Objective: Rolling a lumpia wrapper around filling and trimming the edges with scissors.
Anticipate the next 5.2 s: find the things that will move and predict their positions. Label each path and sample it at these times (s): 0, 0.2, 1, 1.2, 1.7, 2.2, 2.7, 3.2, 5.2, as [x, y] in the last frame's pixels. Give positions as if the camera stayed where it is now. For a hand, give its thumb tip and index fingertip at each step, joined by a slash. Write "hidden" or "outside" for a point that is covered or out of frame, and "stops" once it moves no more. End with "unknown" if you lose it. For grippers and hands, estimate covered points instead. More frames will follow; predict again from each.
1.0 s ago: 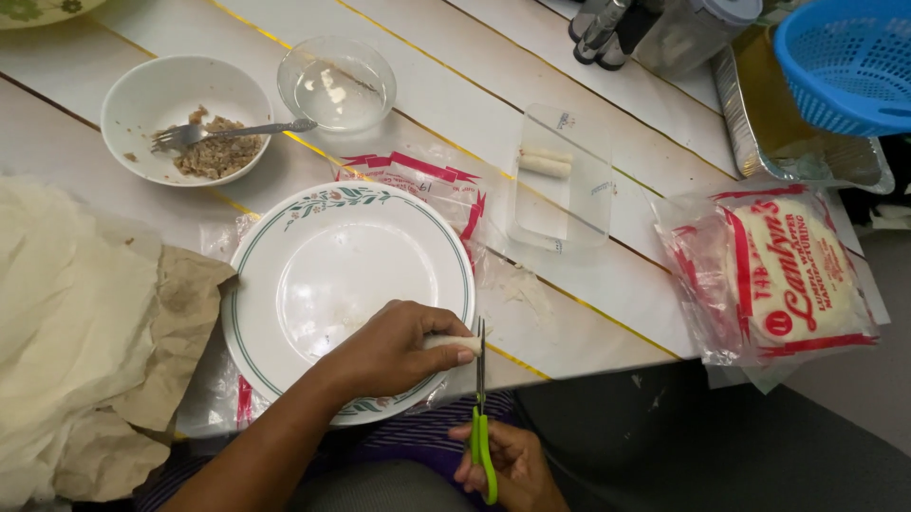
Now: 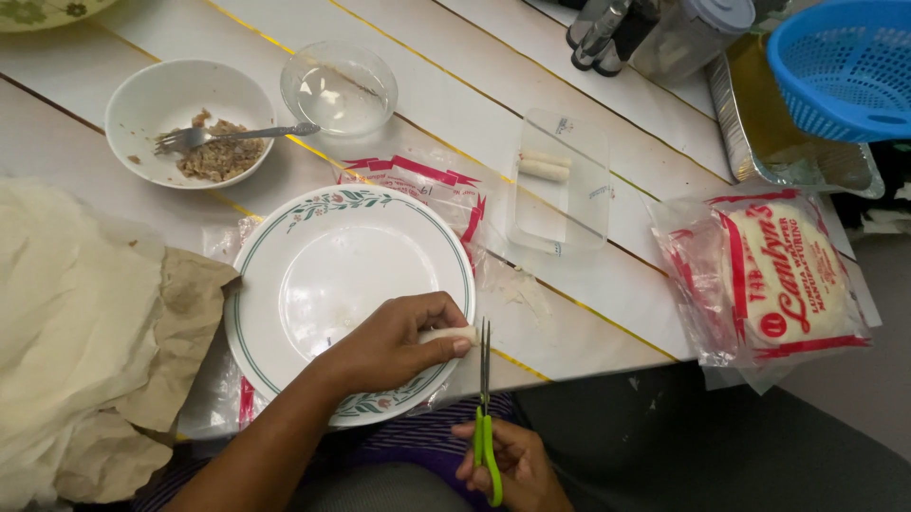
green-handled scissors: [484, 420] [495, 415] [583, 331] [584, 330] [585, 350] [533, 383] [477, 403] [468, 401] [553, 298]
rolled lumpia: [447, 337] [443, 337] [379, 327] [373, 327] [382, 332] [410, 332] [418, 340] [418, 342] [334, 298]
left hand: [467, 344]/[462, 342] [463, 342]/[461, 341] [395, 332]/[401, 322] [391, 341]/[393, 324] [402, 344]/[405, 327] [430, 341]/[437, 325] [439, 349]/[442, 338] [440, 350]/[443, 339] [348, 294]/[362, 288]
right hand: [472, 473]/[455, 432] [478, 467]/[469, 420] [608, 377]/[614, 351] [608, 376]/[614, 349] [598, 395]/[601, 364] [515, 438]/[525, 384] [478, 468]/[455, 417] [467, 463]/[446, 415] [578, 340]/[589, 330]

